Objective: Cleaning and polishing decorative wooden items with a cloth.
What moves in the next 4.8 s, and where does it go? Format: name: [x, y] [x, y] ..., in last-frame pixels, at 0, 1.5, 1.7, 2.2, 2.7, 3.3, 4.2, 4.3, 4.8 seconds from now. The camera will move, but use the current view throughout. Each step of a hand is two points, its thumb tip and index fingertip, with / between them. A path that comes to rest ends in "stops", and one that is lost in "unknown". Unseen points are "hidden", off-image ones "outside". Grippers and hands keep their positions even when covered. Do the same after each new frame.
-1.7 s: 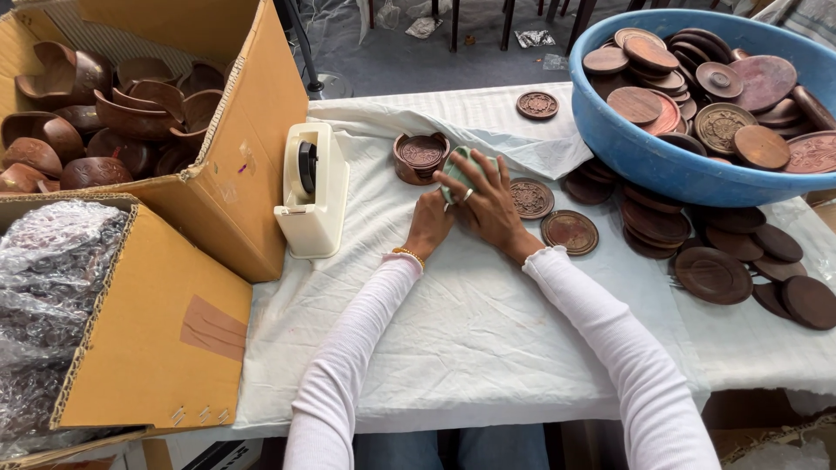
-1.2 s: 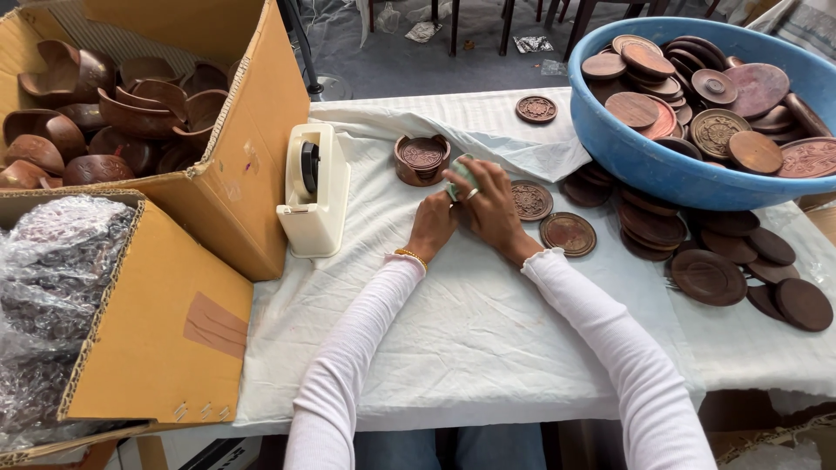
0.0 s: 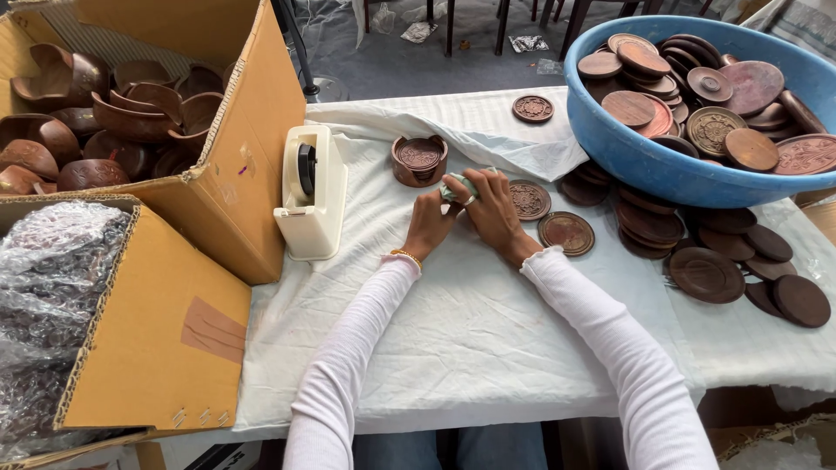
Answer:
green polishing cloth: [460, 188] [474, 175] [457, 190] [469, 180] [476, 178] [477, 175] [452, 194] [467, 179] [457, 192]
right hand: [462, 202]/[448, 176] [477, 182]/[476, 164] [465, 196]/[457, 165] [472, 185]/[470, 159] [479, 185]/[476, 159] [478, 184]/[479, 168] [456, 202]/[448, 173] [469, 185]/[466, 164] [460, 195]/[452, 168]

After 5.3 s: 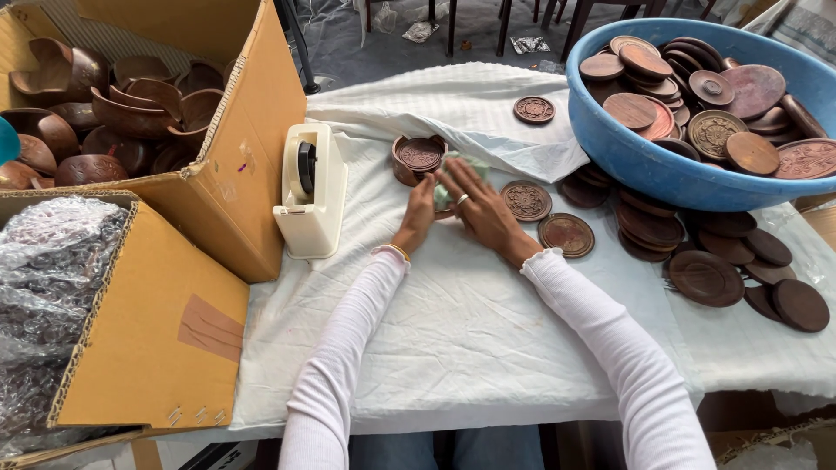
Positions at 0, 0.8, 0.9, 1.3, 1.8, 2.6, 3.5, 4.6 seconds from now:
green polishing cloth: [456, 183] [451, 189] [453, 193] [448, 187] [455, 180] [481, 170] [455, 195] [432, 192]
left hand: [435, 178]/[451, 174] [422, 170]/[446, 193] [428, 172]/[452, 193] [413, 172]/[447, 172] [409, 170]/[458, 174] [452, 189]/[459, 179] [463, 197]/[468, 173] [440, 197]/[438, 178]
right hand: [452, 205]/[440, 169] [450, 216]/[432, 182] [452, 206]/[437, 175] [448, 212]/[432, 179] [458, 194]/[449, 162] [483, 176]/[488, 159] [474, 223]/[455, 192] [458, 221]/[426, 198]

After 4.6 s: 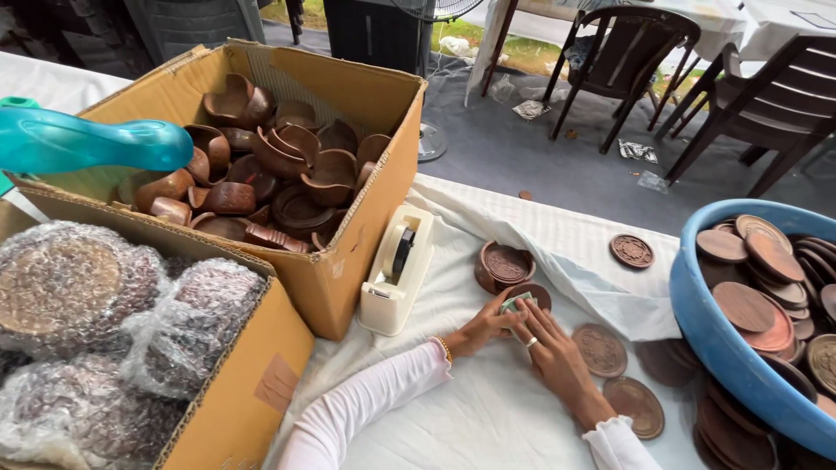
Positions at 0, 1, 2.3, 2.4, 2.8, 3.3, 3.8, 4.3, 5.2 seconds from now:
green polishing cloth: [516, 305] [519, 300] [520, 308] [529, 298] [517, 309] [532, 301] [535, 302] [540, 301] [545, 305]
round carved wooden coaster: [528, 303] [518, 297] [517, 321] [520, 319] [512, 297] [514, 307] [514, 307] [519, 306] [527, 312]
left hand: [521, 310]/[522, 284] [495, 281]/[530, 284] [505, 295]/[529, 303] [507, 296]/[531, 307] [502, 283]/[521, 288] [504, 285]/[525, 291] [502, 284]/[522, 289] [499, 283]/[523, 285] [521, 311]/[534, 301]
right hand: [532, 342]/[510, 313] [516, 335]/[521, 293] [528, 330]/[521, 295] [533, 322]/[535, 287] [520, 331]/[519, 293] [538, 321]/[536, 287] [539, 321]/[539, 285] [545, 320]/[548, 284] [548, 320]/[549, 288]

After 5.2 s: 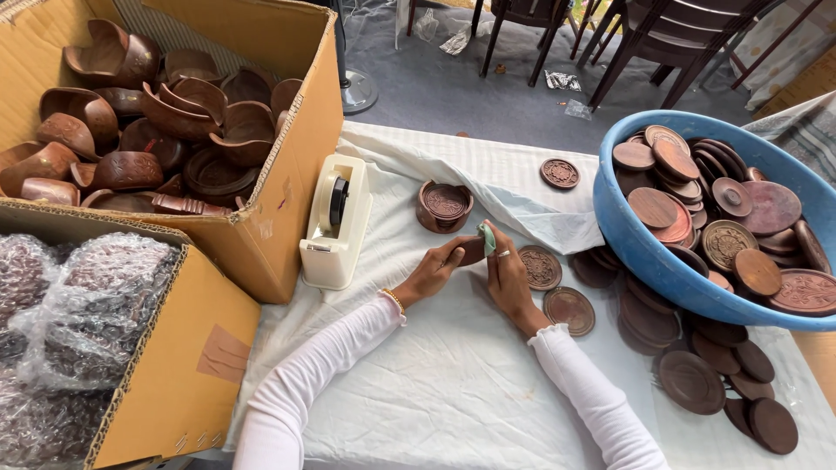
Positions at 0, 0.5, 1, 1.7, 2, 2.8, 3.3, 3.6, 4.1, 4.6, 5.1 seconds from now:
green polishing cloth: [487, 239] [500, 239] [493, 237] [473, 254] [478, 248] [481, 251] [489, 245] [478, 255] [491, 255] [499, 244] [480, 247]
round carved wooden coaster: [472, 249] [479, 246] [473, 253] [467, 269] [466, 262] [467, 259] [469, 254] [465, 260] [466, 246] stops
left hand: [466, 249]/[477, 237] [467, 246]/[479, 231] [472, 262]/[476, 244] [474, 273]/[472, 260] [470, 274]/[472, 264] [474, 265]/[474, 241] [471, 263]/[477, 240] [474, 265]/[479, 247] [475, 254]/[465, 235] [460, 244]/[454, 214] [458, 241]/[465, 229]
right hand: [491, 253]/[489, 222] [500, 248]/[500, 228] [494, 249]/[494, 222] [483, 263]/[471, 241] [483, 260]/[482, 230] [486, 259]/[484, 231] [493, 255]/[490, 225] [488, 261]/[481, 235] [492, 260]/[494, 242] [499, 249]/[503, 232] [485, 256]/[482, 245]

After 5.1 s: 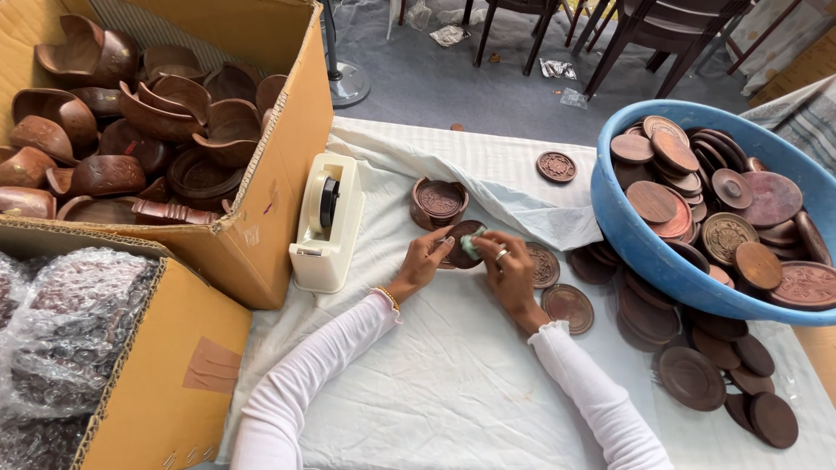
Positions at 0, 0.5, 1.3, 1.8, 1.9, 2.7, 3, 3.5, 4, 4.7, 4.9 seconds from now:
round carved wooden coaster: [462, 244] [463, 243] [468, 255] [474, 254] [481, 251] [475, 253] [479, 251] [472, 244] [476, 236] [458, 248] [457, 243]
left hand: [450, 237]/[457, 224] [450, 234]/[456, 222] [460, 245]/[466, 233] [470, 269]/[475, 233] [466, 270]/[475, 235] [470, 268]/[477, 234] [468, 269]/[474, 234] [469, 271]/[474, 226] [458, 253]/[469, 217] [459, 267]/[468, 220] [456, 259]/[458, 218]
right hand: [478, 252]/[474, 240] [482, 249]/[479, 237] [486, 251]/[481, 237] [482, 258]/[475, 248] [472, 267]/[465, 258] [484, 248]/[485, 238] [471, 265]/[470, 252] [477, 261]/[474, 234] [480, 262]/[466, 236] stops

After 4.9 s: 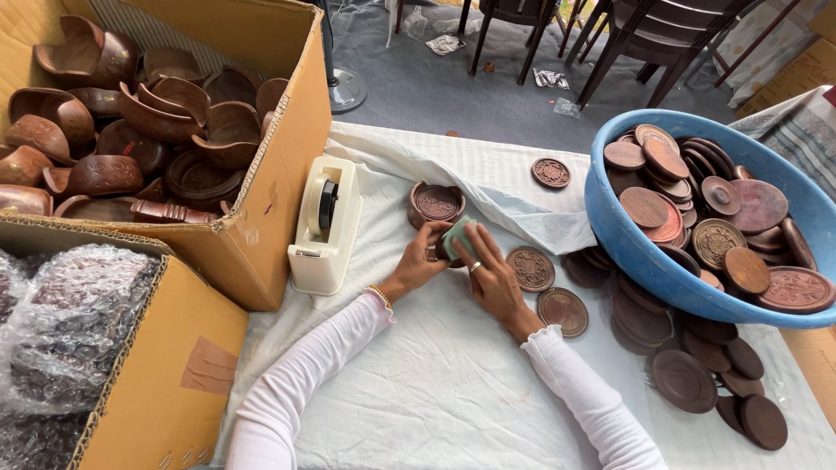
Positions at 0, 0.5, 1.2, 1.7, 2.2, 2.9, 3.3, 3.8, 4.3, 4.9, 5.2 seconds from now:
green polishing cloth: [457, 238] [460, 234] [470, 231] [447, 250] [459, 257] [455, 259] [472, 245] [451, 256] [441, 277] [440, 279] hidden
round carved wooden coaster: [449, 245] [452, 244] [456, 241] [453, 234] [457, 259] [464, 250] [453, 246] [460, 241] [430, 203] stops
left hand: [448, 261]/[450, 221] [451, 258]/[453, 227] [452, 256]/[455, 226] [432, 230]/[444, 222] [451, 246]/[460, 235] [450, 248]/[462, 239] [438, 237]/[449, 228] [442, 237]/[449, 230] [427, 212]/[410, 183] [434, 231]/[427, 204] [498, 264]/[508, 248]
right hand: [474, 264]/[453, 240] [473, 265]/[460, 229] [473, 260]/[474, 220] [465, 274]/[441, 256] [470, 260]/[458, 240] [468, 271]/[457, 264] [478, 255]/[470, 246] [457, 276]/[447, 269] [448, 287]/[439, 277] stops

